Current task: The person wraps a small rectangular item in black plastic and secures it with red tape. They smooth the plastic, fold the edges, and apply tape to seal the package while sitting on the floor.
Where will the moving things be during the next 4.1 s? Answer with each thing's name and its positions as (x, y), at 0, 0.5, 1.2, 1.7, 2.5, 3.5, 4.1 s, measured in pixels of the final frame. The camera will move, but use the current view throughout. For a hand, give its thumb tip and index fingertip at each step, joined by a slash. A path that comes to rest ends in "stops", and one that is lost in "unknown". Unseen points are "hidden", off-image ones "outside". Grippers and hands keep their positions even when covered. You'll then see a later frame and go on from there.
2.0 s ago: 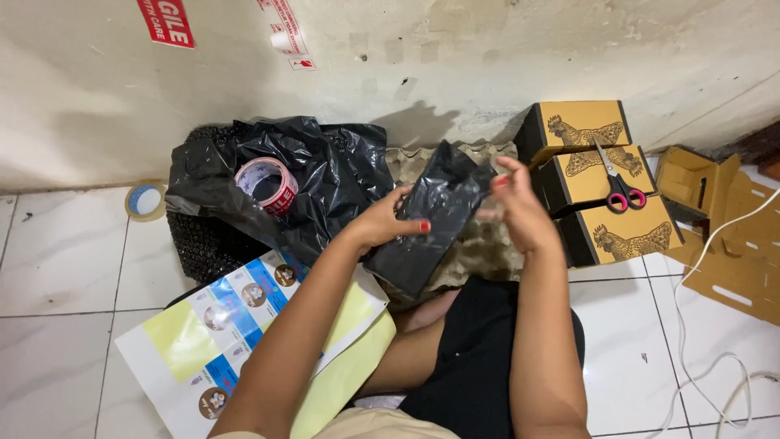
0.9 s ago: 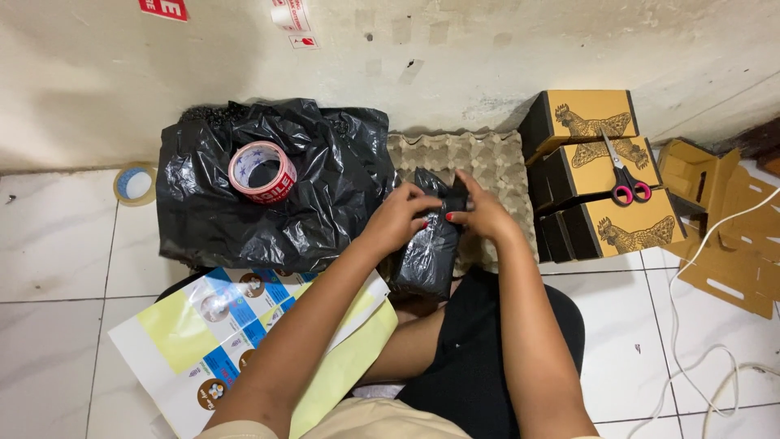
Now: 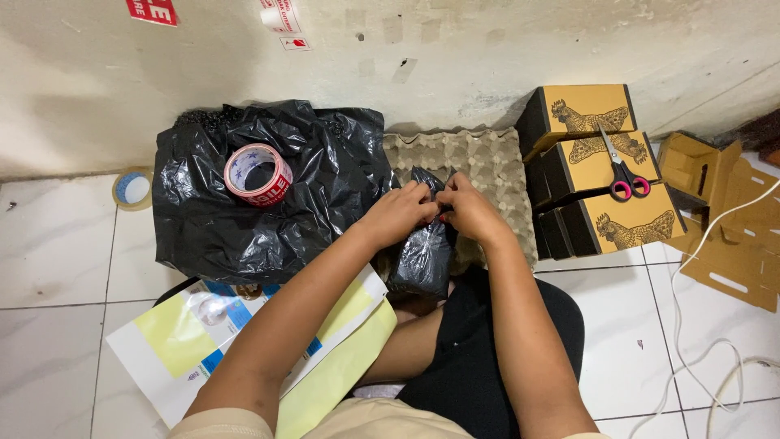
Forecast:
small box wrapped in black plastic: (425, 237) (425, 238) (427, 236) (430, 235) (430, 222) (438, 226) (437, 222)
left hand: (426, 217)/(425, 222) (427, 223)/(422, 223) (432, 224)/(425, 222) (434, 224)/(430, 221) (428, 219)/(421, 219) (423, 220)/(418, 219) (417, 209)/(411, 211)
right hand: (440, 215)/(441, 204) (439, 222)/(435, 210) (432, 225)/(437, 218) (431, 223)/(440, 219) (442, 209)/(429, 178) (439, 221)/(439, 210) (435, 222)/(440, 219)

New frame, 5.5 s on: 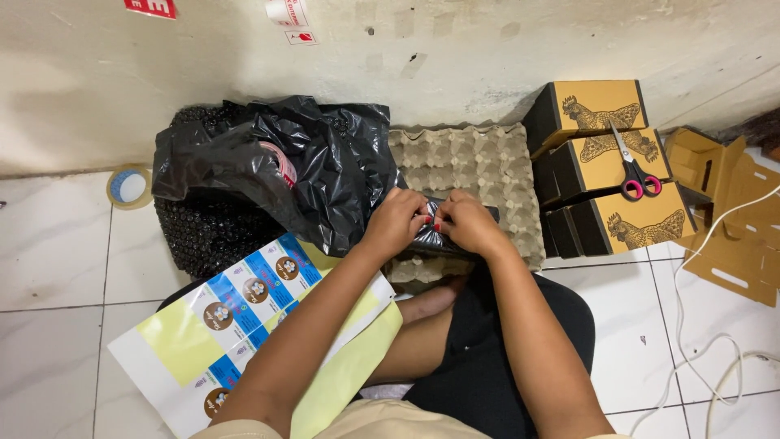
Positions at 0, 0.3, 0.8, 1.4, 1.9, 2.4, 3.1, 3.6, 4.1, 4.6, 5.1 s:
left hand: (425, 217)/(421, 215) (425, 236)/(424, 222) (426, 222)/(422, 224) (428, 222)/(418, 226) stops
right hand: (437, 226)/(442, 222) (437, 225)/(444, 221) (439, 225)/(446, 223) (440, 224)/(447, 222) (441, 223)/(447, 224) (444, 220)/(451, 220) (449, 219)/(457, 213) (449, 225)/(457, 213) (473, 183)/(475, 188) (517, 44)/(518, 28) outside

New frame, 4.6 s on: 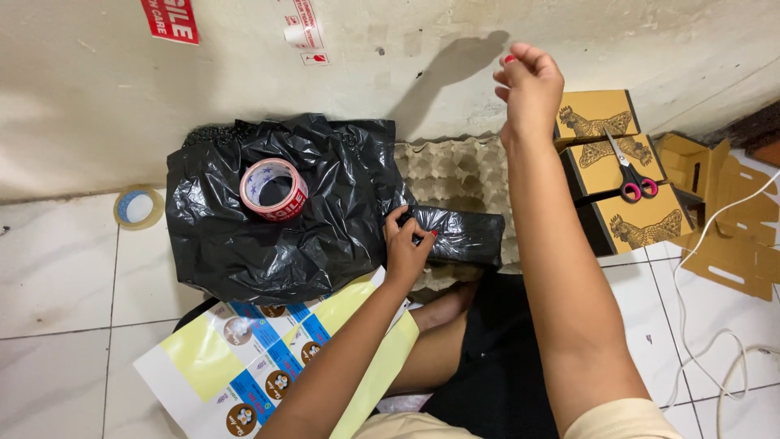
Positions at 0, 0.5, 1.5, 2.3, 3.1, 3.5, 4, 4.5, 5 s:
right hand: (509, 63)/(510, 49) outside/(531, 3) (521, 8)/(517, 5) (475, 193)/(475, 196) (451, 238)/(451, 244) (450, 239)/(451, 246) (450, 241)/(454, 249) (450, 241)/(458, 260) (450, 240)/(462, 263)

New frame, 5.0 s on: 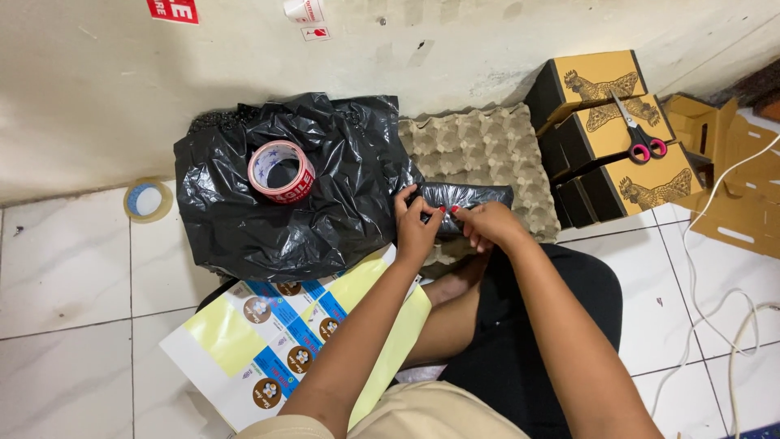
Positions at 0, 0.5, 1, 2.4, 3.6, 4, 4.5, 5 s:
small box wrapped in black plastic: (458, 207) (458, 210) (458, 212) (451, 212) (424, 160) (427, 176) (434, 179) (430, 195)
left hand: (437, 212)/(428, 216) (437, 213)/(428, 218) (436, 214)/(426, 219) (433, 217)/(425, 221) (425, 178)/(381, 149) (416, 179)/(390, 152) (422, 192)/(403, 156) (408, 197)/(412, 142)
right hand: (453, 212)/(465, 235) (457, 211)/(465, 233) (464, 227)/(468, 234) (439, 204)/(446, 189) (414, 222)/(468, 136) (415, 206)/(461, 139) (455, 183)/(469, 130) (452, 205)/(450, 158)

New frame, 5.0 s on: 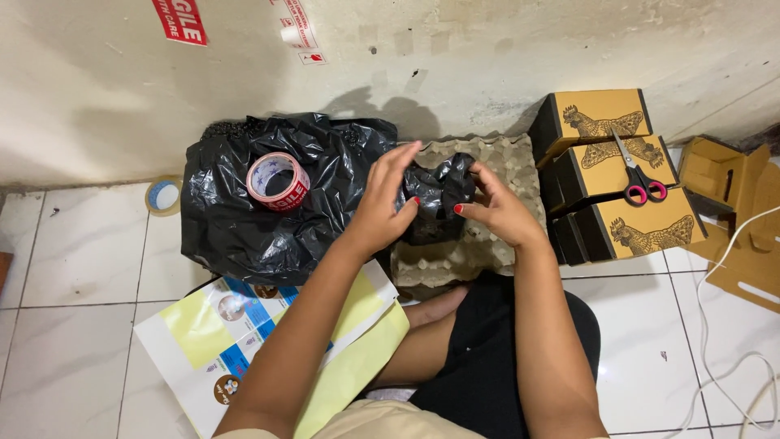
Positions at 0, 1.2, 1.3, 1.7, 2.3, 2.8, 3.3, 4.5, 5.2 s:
small box wrapped in black plastic: (436, 199) (440, 205) (440, 205) (440, 211) (442, 212) (440, 211) (435, 213) (443, 220) (438, 216)
left hand: (413, 198)/(420, 145) (422, 217)/(428, 209) (423, 217)/(429, 208) (426, 219)/(430, 210) (440, 214)/(432, 211) (431, 214)/(428, 183) (430, 226)/(410, 172) (431, 239)/(418, 181) (430, 236)/(394, 213)
right hand: (458, 212)/(461, 167) (449, 216)/(447, 173) (455, 214)/(442, 189) (457, 220)/(451, 193) (459, 190)/(460, 196) (461, 188)/(469, 183) (460, 193)/(470, 184) (485, 226)/(486, 176) (485, 232)/(482, 216)

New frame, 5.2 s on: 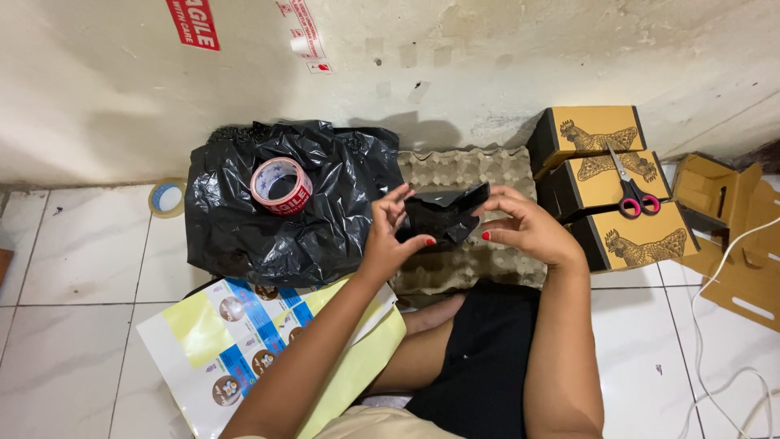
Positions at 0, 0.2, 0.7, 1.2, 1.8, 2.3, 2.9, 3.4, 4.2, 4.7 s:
left hand: (434, 237)/(398, 214) (428, 235)/(410, 219) (434, 230)/(434, 214) (434, 236)/(414, 198) (412, 193)/(406, 175) (455, 265)/(420, 195) (448, 271)/(417, 205) (449, 251)/(408, 200) (435, 238)/(427, 219) (436, 233)/(449, 228)
right hand: (487, 234)/(485, 219) (488, 229)/(479, 210) (470, 235)/(463, 213) (477, 206)/(473, 195) (471, 221)/(467, 217) (455, 233)/(452, 226) (492, 233)/(506, 228) (445, 244)/(473, 181) (439, 237)/(454, 227) (451, 237)/(444, 218)

